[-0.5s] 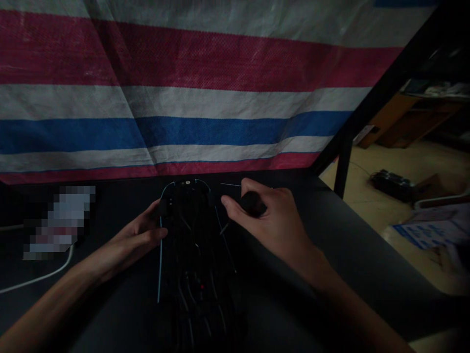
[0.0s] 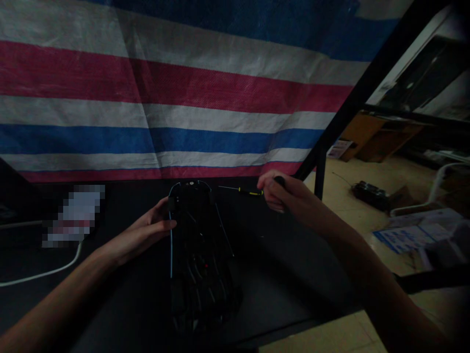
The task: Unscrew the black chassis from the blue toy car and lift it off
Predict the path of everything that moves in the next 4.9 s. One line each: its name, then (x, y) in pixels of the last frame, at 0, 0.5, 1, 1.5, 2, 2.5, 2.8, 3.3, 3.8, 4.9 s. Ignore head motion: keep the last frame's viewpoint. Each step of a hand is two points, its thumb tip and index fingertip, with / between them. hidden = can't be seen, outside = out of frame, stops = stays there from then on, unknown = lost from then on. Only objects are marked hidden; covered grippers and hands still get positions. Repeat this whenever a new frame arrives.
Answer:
black-handled screwdriver: (278, 186) (273, 235) (262, 235) (251, 235) (181, 229) (177, 232) (165, 207) (165, 204) (179, 207) hidden
left hand: (176, 222)/(180, 196) (176, 221)/(180, 197) (176, 224)/(180, 197) (175, 225)/(180, 197) (171, 228)/(180, 198) (172, 229)/(182, 198) (171, 228)/(181, 200) (173, 226)/(182, 199) (176, 225)/(181, 195) (170, 226)/(176, 213)
right hand: (261, 183)/(255, 192) (264, 237)/(261, 238) (264, 238)/(257, 236) (251, 237)/(247, 234) (176, 240)/(173, 237) (177, 240)/(171, 236) (147, 220)/(154, 222) (149, 217)/(155, 215) (173, 216)/(169, 213) (146, 219)/(156, 219)

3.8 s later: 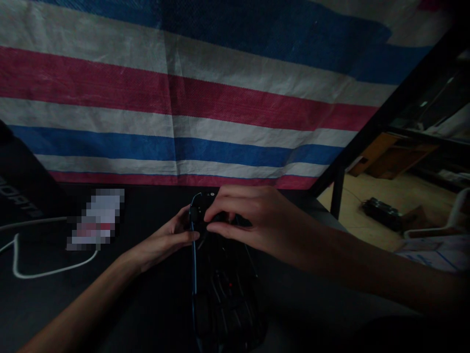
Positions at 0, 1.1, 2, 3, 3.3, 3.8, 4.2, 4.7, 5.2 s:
black-handled screwdriver: (215, 221) hidden (196, 242) (196, 237) (199, 225) (201, 230) (197, 235) (199, 224) (200, 223)
left hand: (200, 235)/(203, 203) (195, 236)/(198, 222) unknown
right hand: (210, 230)/(206, 227) (184, 231)/(188, 230) (176, 239)/(178, 228) (183, 240)/(171, 228) (187, 231)/(187, 227) (183, 238)/(190, 229) (184, 245)/(167, 228) (191, 233)/(187, 220) (183, 227)/(192, 219)

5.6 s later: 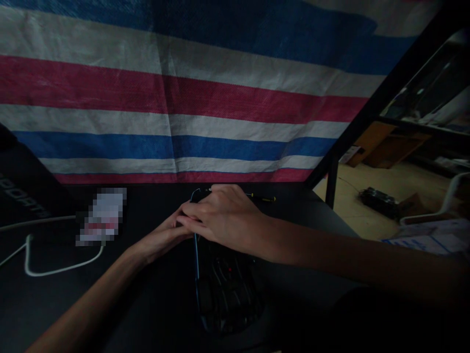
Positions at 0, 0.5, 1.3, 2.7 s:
black-handled screwdriver: (195, 219) (221, 215) (249, 210) (243, 227)
left hand: (199, 227)/(202, 213) (197, 227)/(200, 215) (196, 216)/(196, 196) (191, 216)/(193, 208)
right hand: (180, 222)/(188, 219) (188, 226)/(186, 220) (237, 197)/(244, 210) (241, 217)/(238, 214)

